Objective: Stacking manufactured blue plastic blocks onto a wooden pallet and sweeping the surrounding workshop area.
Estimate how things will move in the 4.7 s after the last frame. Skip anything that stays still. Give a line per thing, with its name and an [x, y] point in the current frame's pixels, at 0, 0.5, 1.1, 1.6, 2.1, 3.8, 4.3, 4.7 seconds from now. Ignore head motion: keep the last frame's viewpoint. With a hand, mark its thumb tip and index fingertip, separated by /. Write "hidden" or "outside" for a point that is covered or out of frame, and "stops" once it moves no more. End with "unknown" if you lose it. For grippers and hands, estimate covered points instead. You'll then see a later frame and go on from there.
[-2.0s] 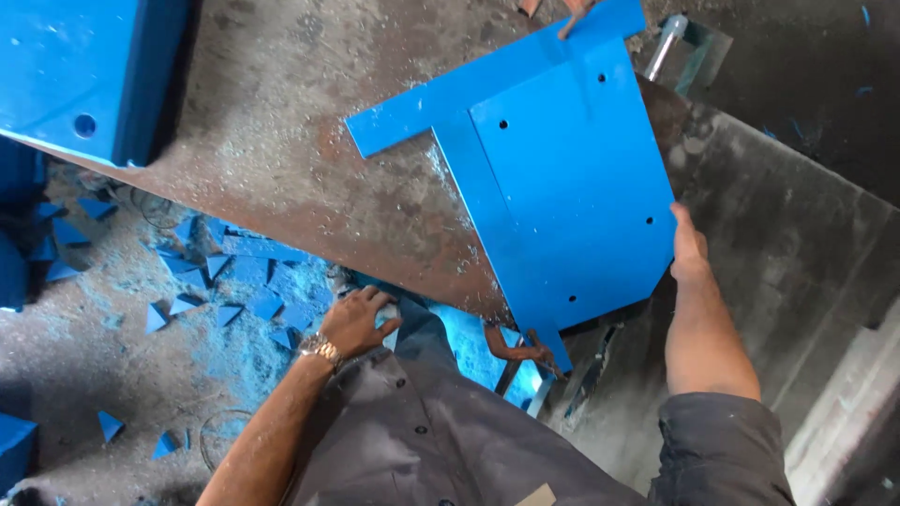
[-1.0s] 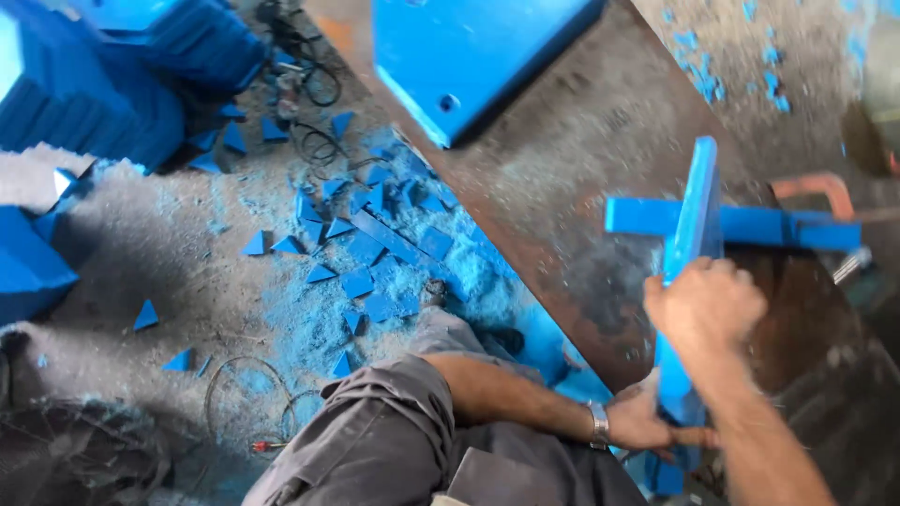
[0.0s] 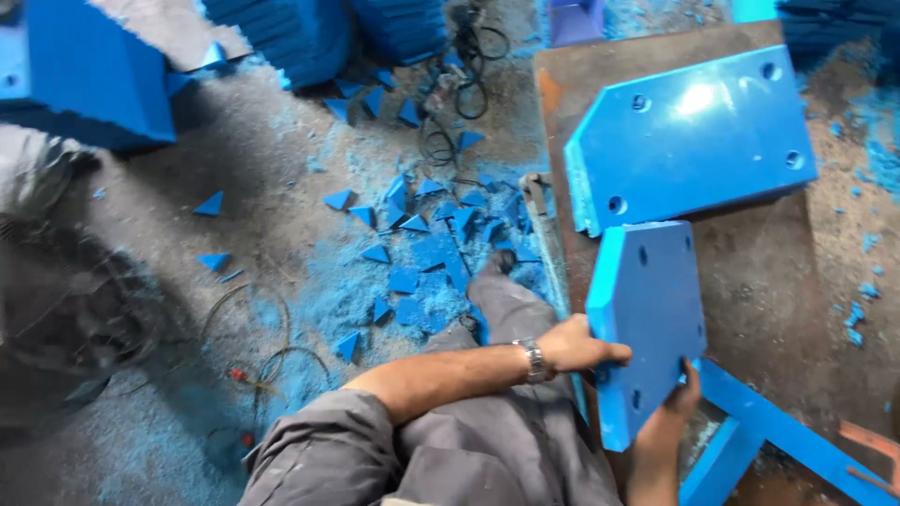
blue plastic plate with four holes: [650, 323] [698, 267] [730, 131] [690, 163] [691, 149] [575, 173] [578, 161] [582, 156]
small stack of blue plastic plates: [689, 141] [689, 141] [689, 141] [689, 141] [680, 55] [563, 125] [581, 120] [581, 113]
left hand: [627, 355]/[623, 358] [668, 254]/[665, 247] [623, 162]/[599, 164] [539, 181]/[535, 170] [549, 160]/[548, 185] [449, 126]/[456, 158] [456, 91]/[451, 125] [453, 79]/[454, 122]
right hand: [687, 362]/[663, 341] [727, 325]/[711, 307] [807, 155]/[805, 163] [841, 110]/[832, 131] [813, 92]/[780, 115] [696, 159]/[667, 171] stops

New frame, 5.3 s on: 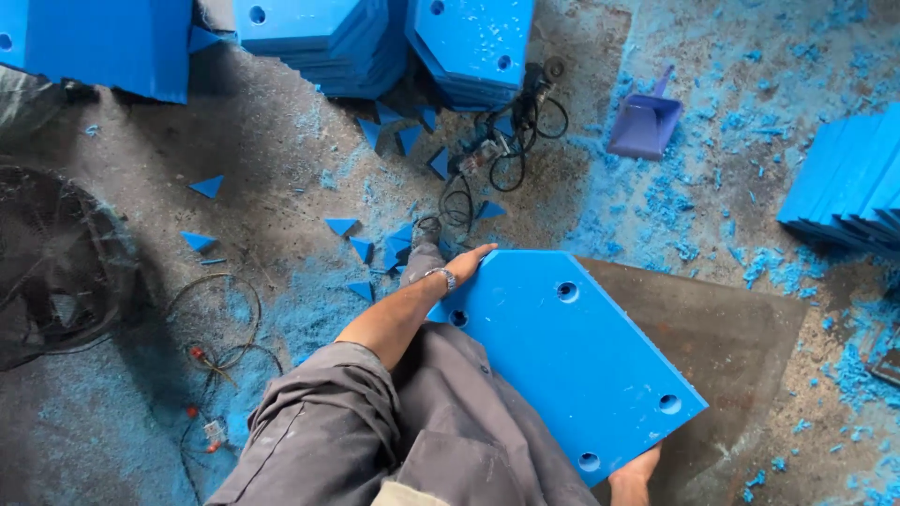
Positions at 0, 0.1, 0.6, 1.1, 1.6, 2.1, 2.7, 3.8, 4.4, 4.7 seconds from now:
blue plastic plate with four holes: [570, 358] [567, 345] [526, 245] [482, 155] [498, 4] outside outside outside stops
small stack of blue plastic plates: [577, 344] [577, 333] [580, 202] [494, 128] [461, 41] [473, 13] stops
left hand: [488, 242]/[491, 252] [480, 230]/[488, 236] [382, 155]/[404, 167] [335, 165]/[349, 172] [400, 109]/[418, 96] [422, 91]/[440, 100] [331, 103]/[335, 113] [469, 74]/[465, 82] [484, 74]/[477, 82] [483, 92]/[473, 101]
right hand: [663, 423]/[639, 400] [664, 407]/[640, 383] [656, 257]/[635, 247] [592, 68]/[574, 78] outside outside outside [525, 233]/[512, 244] [566, 216]/[554, 222] [583, 218]/[570, 226]

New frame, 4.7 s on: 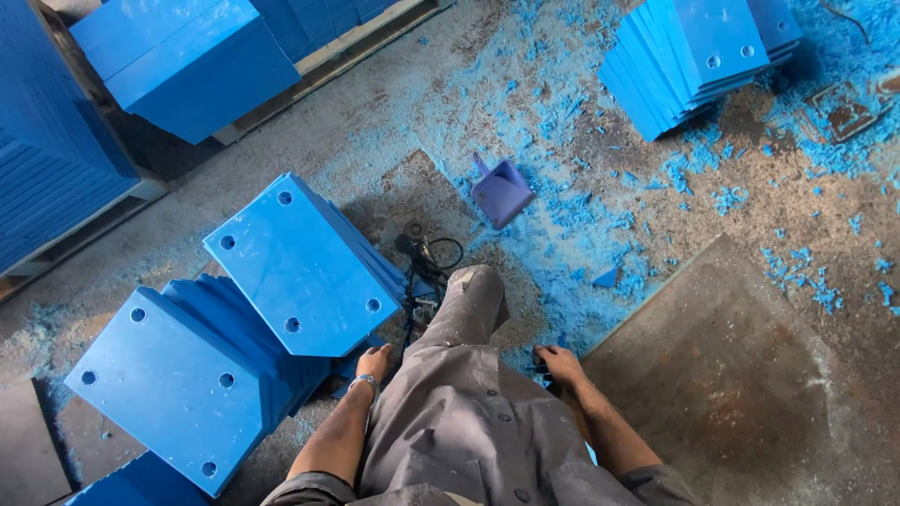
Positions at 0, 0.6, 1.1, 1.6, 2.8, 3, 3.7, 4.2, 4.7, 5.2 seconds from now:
left hand: [391, 340]/[391, 346] [427, 275]/[427, 285] [462, 141]/[463, 150] [497, 142]/[494, 158] [777, 84]/[757, 90] [835, 80]/[819, 87] outside outside outside outside
right hand: [536, 344]/[535, 352] [556, 271]/[557, 281] [606, 196]/[603, 211] [646, 202]/[641, 216] [872, 205]/[851, 210] [873, 230]/[859, 233] outside outside outside outside

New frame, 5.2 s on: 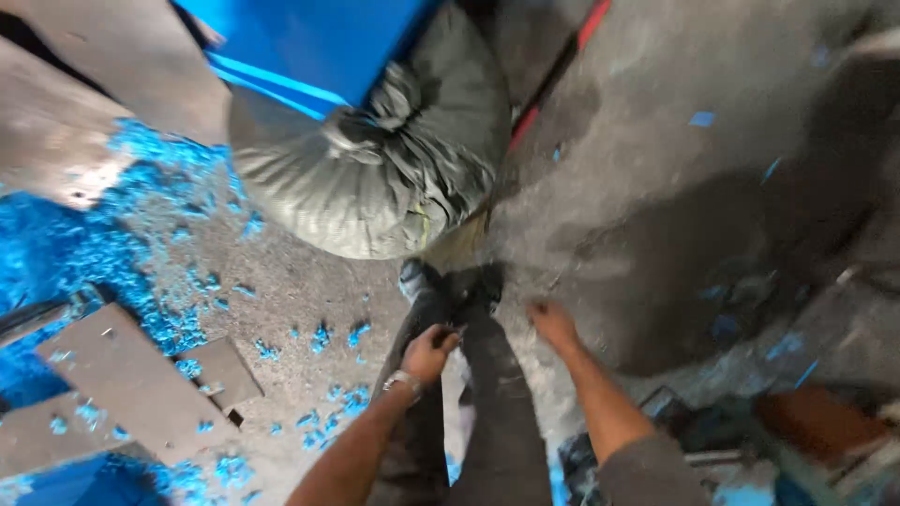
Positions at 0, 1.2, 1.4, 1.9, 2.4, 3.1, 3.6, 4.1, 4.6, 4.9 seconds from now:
grass broom with red and black handle: [523, 129] [462, 324] [399, 349] outside outside outside outside outside outside outside
left hand: [454, 336]/[447, 335] [506, 362]/[500, 349] [466, 376]/[455, 363] outside outside outside outside outside outside outside
right hand: [526, 303]/[532, 302] [506, 322]/[503, 327] [455, 383]/[460, 389] outside outside outside outside outside outside outside

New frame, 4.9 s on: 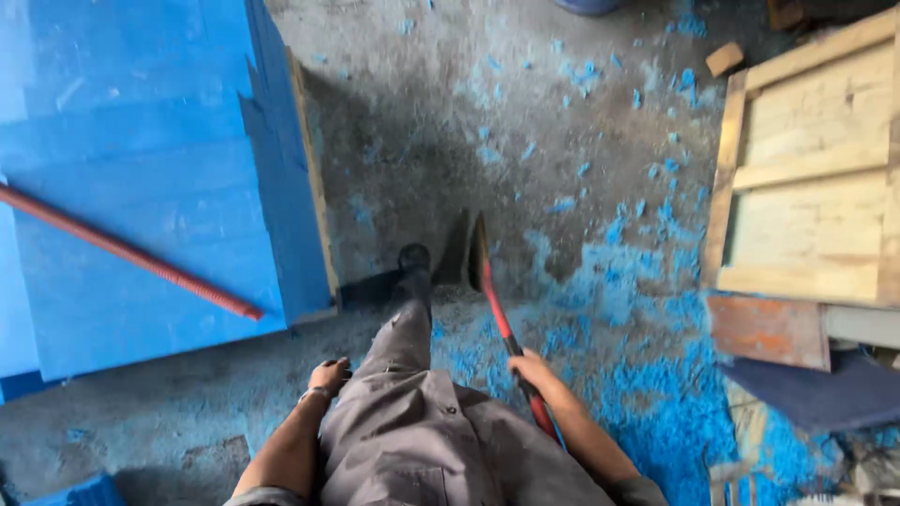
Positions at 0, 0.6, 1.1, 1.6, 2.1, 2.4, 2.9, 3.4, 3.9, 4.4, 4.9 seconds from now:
grass broom with red and black handle: [499, 316] [524, 106] outside outside outside outside outside outside outside outside outside
left hand: [349, 351]/[349, 357] [404, 68]/[400, 81] outside outside outside outside outside outside outside outside outside
right hand: [508, 356]/[511, 358] [551, 166]/[553, 173] outside outside outside outside outside outside outside outside outside

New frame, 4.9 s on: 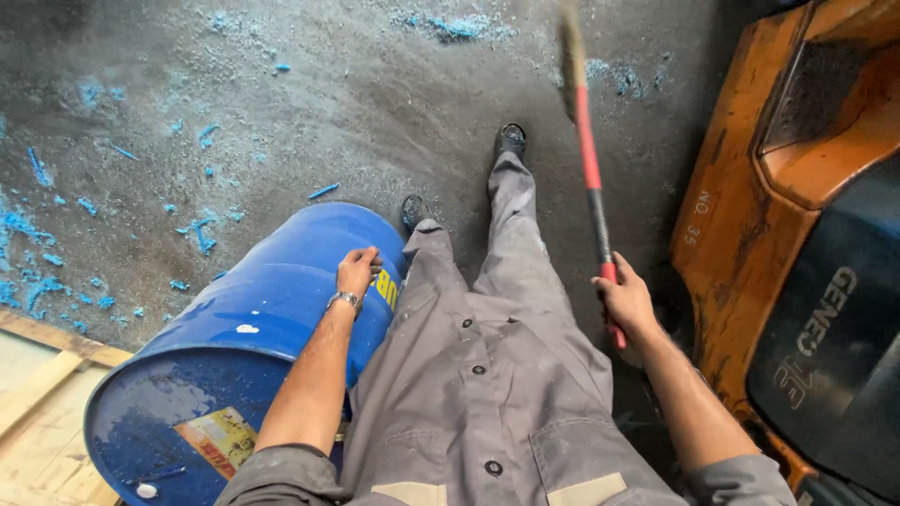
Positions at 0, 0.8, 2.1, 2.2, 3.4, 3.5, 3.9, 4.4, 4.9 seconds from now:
grass broom with red and black handle: [591, 169] [403, 59] outside outside outside outside outside outside outside
left hand: [374, 248]/[376, 253] [442, 229]/[443, 234] [413, 191]/[417, 199] [412, 169]/[417, 178] [333, 8]/[350, 29] outside outside outside outside
right hand: [592, 281]/[605, 250] [488, 145]/[477, 119] [543, 48]/[526, 15] outside outside outside outside outside outside

